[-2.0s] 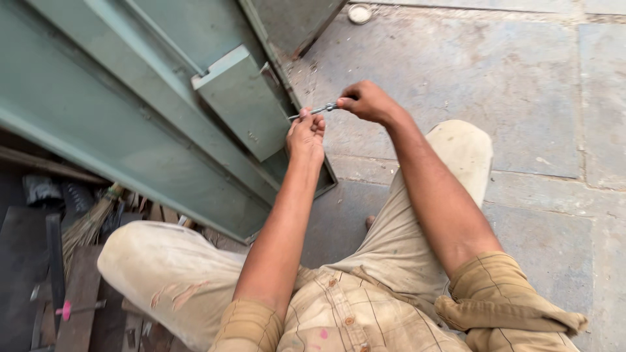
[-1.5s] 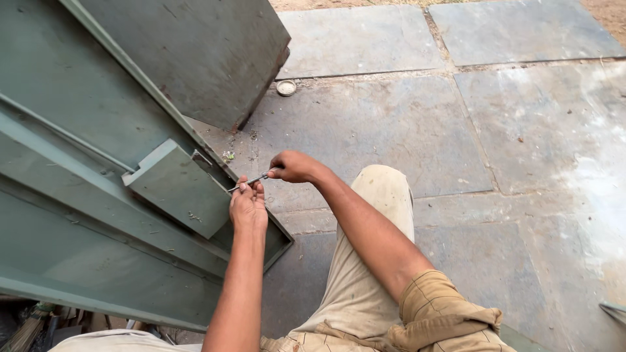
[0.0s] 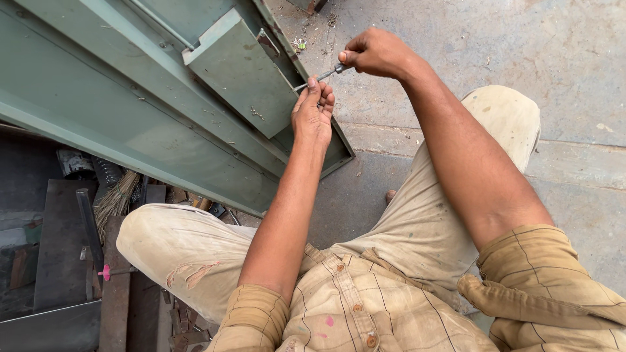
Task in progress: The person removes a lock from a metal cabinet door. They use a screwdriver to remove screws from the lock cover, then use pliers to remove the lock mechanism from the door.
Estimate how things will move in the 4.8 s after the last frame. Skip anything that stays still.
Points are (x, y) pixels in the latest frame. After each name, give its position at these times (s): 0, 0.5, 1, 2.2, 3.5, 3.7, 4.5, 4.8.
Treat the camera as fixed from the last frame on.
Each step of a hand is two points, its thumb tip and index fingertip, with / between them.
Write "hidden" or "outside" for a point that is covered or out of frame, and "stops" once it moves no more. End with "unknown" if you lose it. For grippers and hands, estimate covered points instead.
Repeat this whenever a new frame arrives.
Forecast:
left hand: (311, 73)/(319, 70) (309, 76)/(317, 76) (311, 76)/(320, 74) (309, 73)/(319, 74) (320, 67)/(331, 79) stops
right hand: (337, 56)/(345, 60) (334, 60)/(343, 57) (332, 61)/(343, 56) (338, 71)/(341, 58) (348, 70)/(352, 62) (346, 69)/(352, 63) (345, 71)/(351, 63) (339, 73)/(341, 58)

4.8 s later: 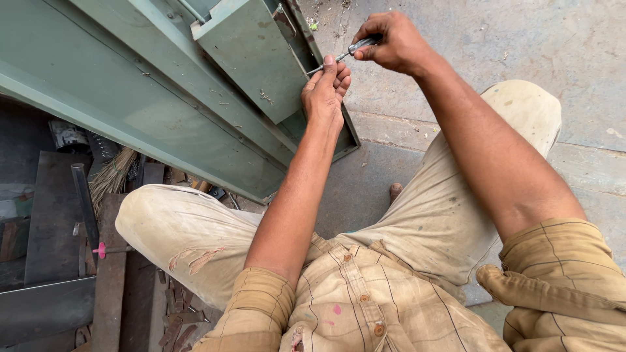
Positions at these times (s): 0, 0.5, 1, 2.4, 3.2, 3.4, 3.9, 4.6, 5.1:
screwdriver: (348, 52) (346, 50) (347, 55) (346, 58) (347, 53) (350, 53) (350, 56) (359, 56) (361, 56)
small screws: hidden hidden (336, 83) (333, 87) (332, 88) (332, 87) (332, 90) (325, 93) (323, 94)
left hand: (330, 53)/(340, 60) (330, 51)/(338, 47) (328, 51)/(337, 53) (327, 54)/(336, 63) (322, 56)/(334, 61) (327, 57)/(336, 62) (325, 59)/(335, 66) (318, 67)/(326, 70) (314, 70)/(324, 72)
right hand: (353, 57)/(355, 42) (357, 53)/(360, 39) (355, 51)/(362, 45) (352, 55)/(362, 53) (349, 55)/(355, 43) (351, 52)/(357, 41) (351, 49)/(356, 45) (343, 61)/(350, 50) (342, 67)/(347, 53)

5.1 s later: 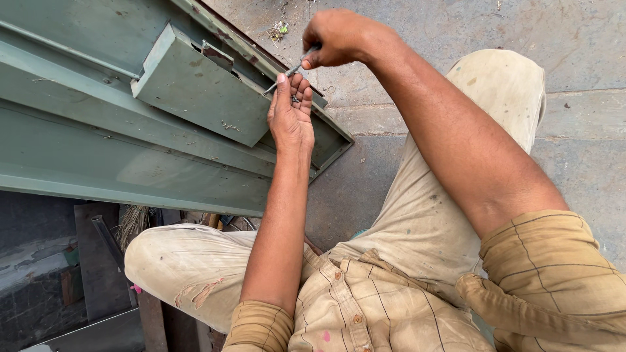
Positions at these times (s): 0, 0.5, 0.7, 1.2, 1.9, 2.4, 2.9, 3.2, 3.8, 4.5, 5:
screwdriver: (298, 66) (287, 68) (288, 76) (284, 73) (280, 78) (276, 85) (324, 160) (344, 191) stops
small screws: (295, 100) (296, 96) (298, 97) (298, 90) (301, 90) (298, 89) hidden hidden hidden hidden (278, 138)
left hand: (279, 79)/(292, 77) (275, 76)/(290, 71) (281, 76)/(290, 67) (280, 71)/(289, 61) (285, 68)/(292, 56) (281, 65)/(293, 52) (279, 131)/(283, 137) (257, 128)/(272, 132) (263, 130)/(277, 134) (242, 124)/(260, 133) (240, 128)/(271, 114)
right hand: (308, 68)/(311, 51) (303, 65)/(305, 43) (305, 65)/(319, 51) (306, 60)/(321, 45) (310, 53)/(323, 48) (312, 63)/(321, 51) (349, 123)/(340, 112) (281, 86)/(274, 75) (281, 84)/(279, 78) (284, 86)/(278, 77) (287, 84)/(284, 75)

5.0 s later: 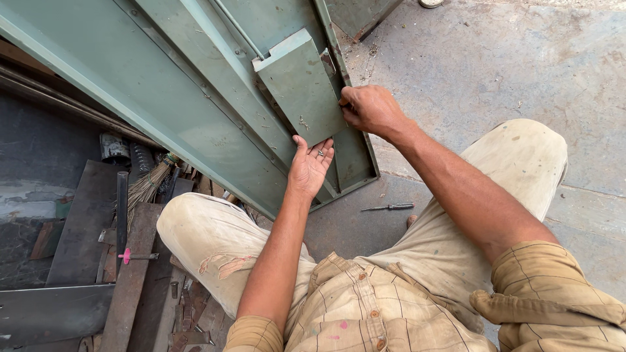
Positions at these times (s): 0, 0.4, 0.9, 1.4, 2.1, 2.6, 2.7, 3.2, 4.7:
left hand: (295, 134)/(320, 132) (295, 133)/(319, 132) (295, 132)/(320, 131) (306, 118)/(323, 130) (321, 140)/(322, 137) (320, 136)/(324, 137) (320, 136)/(324, 136) (324, 138)/(329, 136) (315, 132)/(324, 134)
right hand: (349, 111)/(349, 103) (348, 109)/(345, 103) (348, 108)/(343, 102) (346, 107)/(349, 106) (343, 99)/(344, 106) (345, 101)/(346, 99) (344, 101)/(345, 98) (348, 105)/(346, 100) (341, 92)/(345, 89)

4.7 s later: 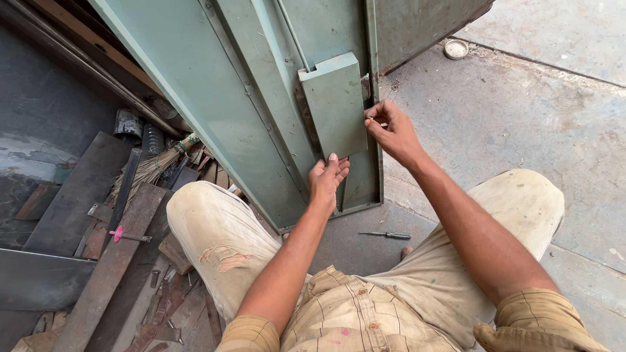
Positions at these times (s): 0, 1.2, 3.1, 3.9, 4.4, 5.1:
green metal lock cover: (335, 108) (409, 144) (396, 184) stops
lock mechanism plate with rods: hidden (344, 107) (354, 105) (380, 116) (394, 118) (302, 135)
left hand: (334, 151)/(341, 154) (370, 256)/(353, 252) (301, 24)/(295, 39) (317, 29)/(307, 53) (331, 31)/(333, 34) (240, 16)/(244, 39)
right hand: (367, 120)/(371, 117) (426, 120)/(433, 124) (351, 155)/(357, 156) (375, 156)/(373, 161) (379, 155)/(373, 160) (339, 174)/(337, 180)

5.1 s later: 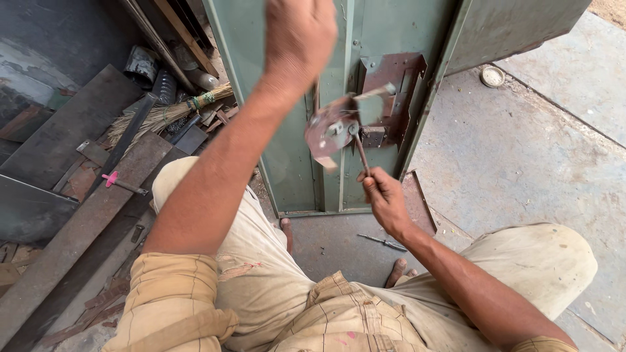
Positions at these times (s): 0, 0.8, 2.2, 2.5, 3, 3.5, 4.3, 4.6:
lock mechanism plate with rods: (335, 128) (336, 128) (336, 150) (331, 141) (327, 138) (337, 121) (330, 124) (336, 129)
left hand: outside/(320, 9) outside/(332, 36) outside/(343, 40) outside/(322, 35) outside outside outside outside
right hand: (364, 179)/(359, 184) (355, 178)/(378, 133) (360, 201)/(367, 161) (343, 194)/(342, 188) (355, 173)/(346, 180) (376, 160)/(373, 168) (365, 166)/(358, 169) (370, 173)/(362, 177)

